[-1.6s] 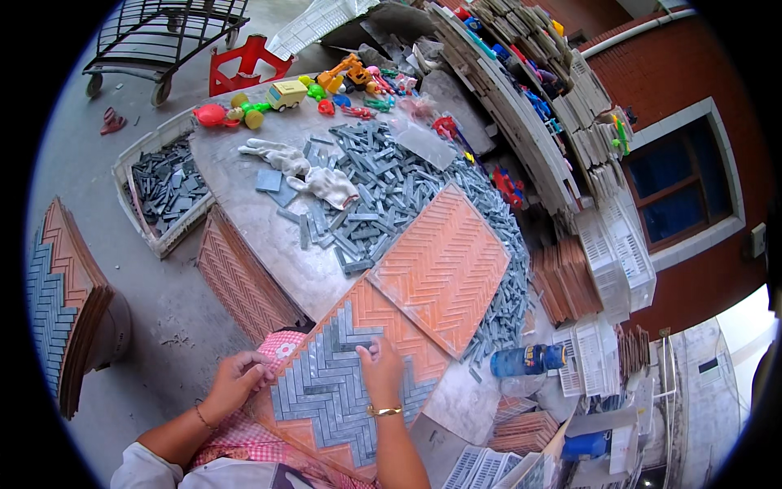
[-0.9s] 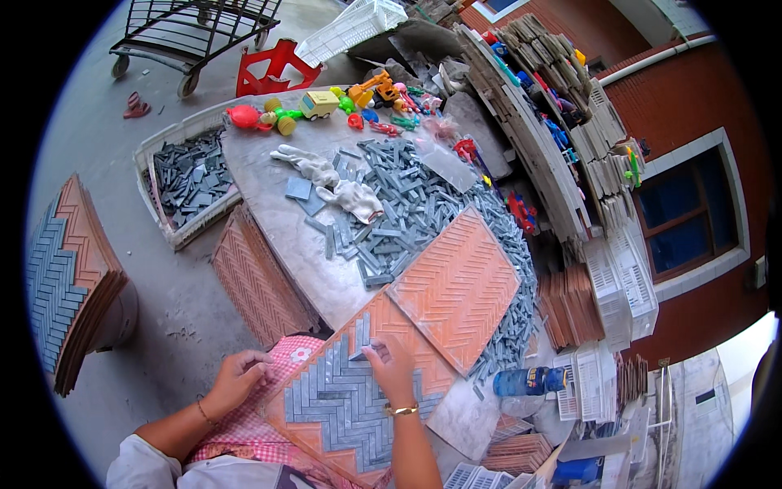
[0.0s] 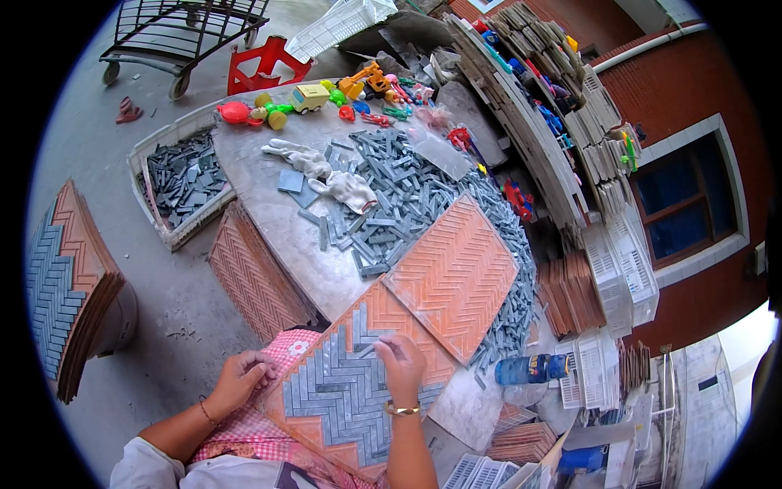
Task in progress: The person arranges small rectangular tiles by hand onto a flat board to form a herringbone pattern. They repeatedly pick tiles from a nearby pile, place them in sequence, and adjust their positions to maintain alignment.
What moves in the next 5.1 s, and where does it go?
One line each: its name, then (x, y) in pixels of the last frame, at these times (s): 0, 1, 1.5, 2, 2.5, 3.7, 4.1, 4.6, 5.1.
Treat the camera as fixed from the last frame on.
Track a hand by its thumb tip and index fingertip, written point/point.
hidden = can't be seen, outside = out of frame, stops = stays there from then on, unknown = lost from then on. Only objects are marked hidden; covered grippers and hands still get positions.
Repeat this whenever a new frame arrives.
grey-green rectangular tile: (369, 350) (357, 326) stops
dark grey rectangular tile: (330, 388) (330, 388) (330, 388) (330, 388) (333, 389) (350, 404) (329, 387) (327, 388) (332, 382)
right hand: (378, 344)/(381, 340) (351, 333)/(355, 317) (351, 334)/(355, 317) (353, 330)/(355, 313) (338, 390)/(340, 381) (342, 416)/(340, 416) (334, 392)/(330, 386) (332, 390)/(329, 384) (360, 381)/(362, 378)

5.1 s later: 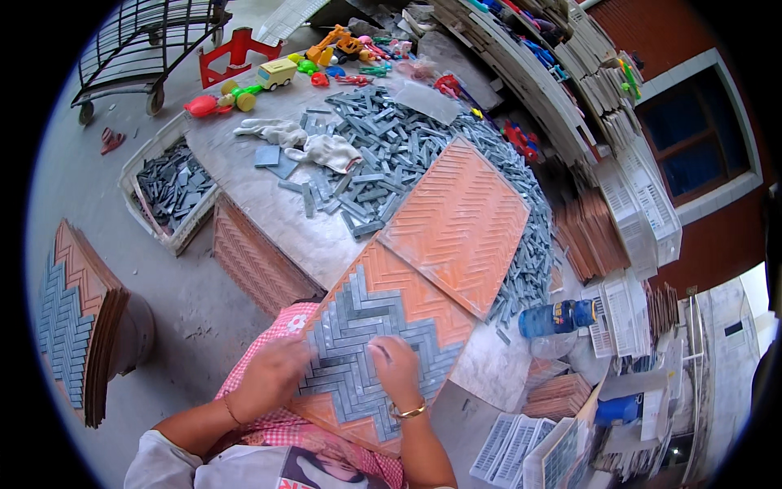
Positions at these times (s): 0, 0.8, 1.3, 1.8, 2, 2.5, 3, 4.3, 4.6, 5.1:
grey rectangular tile: (407, 349) (409, 347) (408, 359) (394, 430) (412, 360) (405, 348) stops
blue-grey rectangular tile: hidden hidden hidden hidden hidden hidden hidden (413, 438) (408, 428) (406, 422)
left hand: (300, 374)/(309, 350) (326, 406)/(324, 353) stops
right hand: (370, 349)/(371, 346) (403, 348)/(413, 345) (399, 367)/(407, 361) (392, 405)/(396, 407) (416, 368)/(419, 365) (406, 345)/(414, 340) (427, 352)/(429, 350) (407, 450)/(413, 450) (414, 427)/(416, 425) (405, 418)/(413, 415)

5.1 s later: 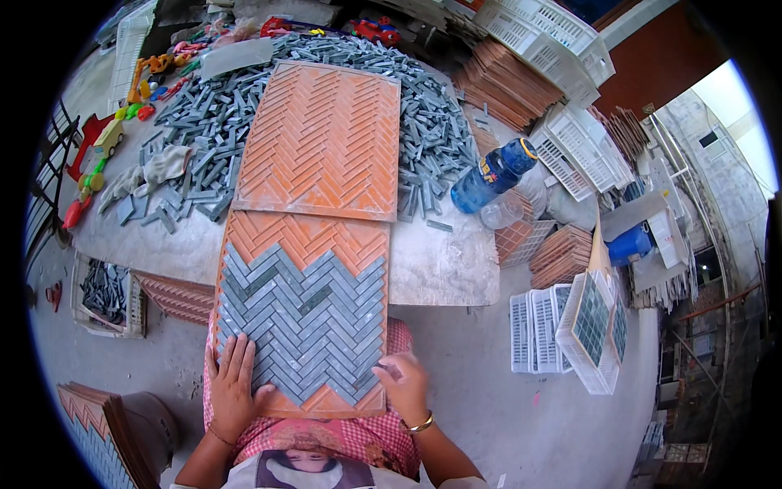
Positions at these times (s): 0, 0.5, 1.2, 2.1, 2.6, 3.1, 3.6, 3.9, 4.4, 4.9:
small bunch of grey tiles: hidden hidden (440, 215) (386, 243) (299, 417) (262, 402) (259, 397) (255, 398) (260, 400) (261, 403)
blue-grey rectangular tile: hidden hidden hidden hidden hidden hidden (311, 404) (365, 398) (369, 403) (371, 392)
left hand: (272, 388)/(248, 345) (270, 389)/(246, 346) (266, 384)/(248, 341) (267, 388)/(236, 343) (301, 408)/(312, 402) (265, 402)/(272, 390) (268, 394)/(274, 383) (262, 394)/(269, 385) (268, 397)/(273, 387) (269, 400)/(272, 385)
right hand: (378, 367)/(385, 361) (389, 344)/(397, 337) (425, 220)/(434, 217) (371, 257)/(381, 242) (319, 429)/(319, 406) (292, 424)/(293, 406) (334, 405)/(330, 397) (387, 397)/(384, 390) (360, 417)/(367, 411) (365, 406)/(371, 403)

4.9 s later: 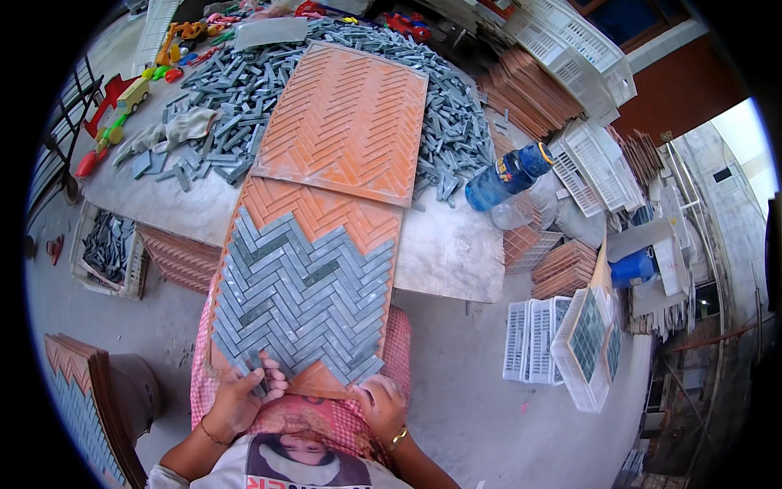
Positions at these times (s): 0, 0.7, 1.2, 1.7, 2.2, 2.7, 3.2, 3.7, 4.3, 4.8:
small bunch of grey tiles: (250, 373) (278, 385) (271, 385) (205, 360) (213, 364) (217, 365) (260, 363) (287, 366) (277, 361) (289, 362)
left hand: (260, 370)/(265, 356) (284, 386)/(300, 371) (279, 379)/(298, 361) (206, 350)/(224, 331) (214, 354)/(233, 336) (213, 351)/(239, 339) (215, 345)/(276, 342) (166, 335)/(195, 320) (190, 351)/(199, 338) (251, 385)/(246, 381)
right hand: (356, 390)/(362, 386) (353, 384)/(361, 378) (323, 382)/(322, 365) (338, 373)/(338, 366) (326, 369)/(331, 361) (309, 385)/(318, 372) (270, 379)/(269, 363) (288, 374)/(283, 361) (276, 370)/(268, 358) (281, 361)/(282, 354)

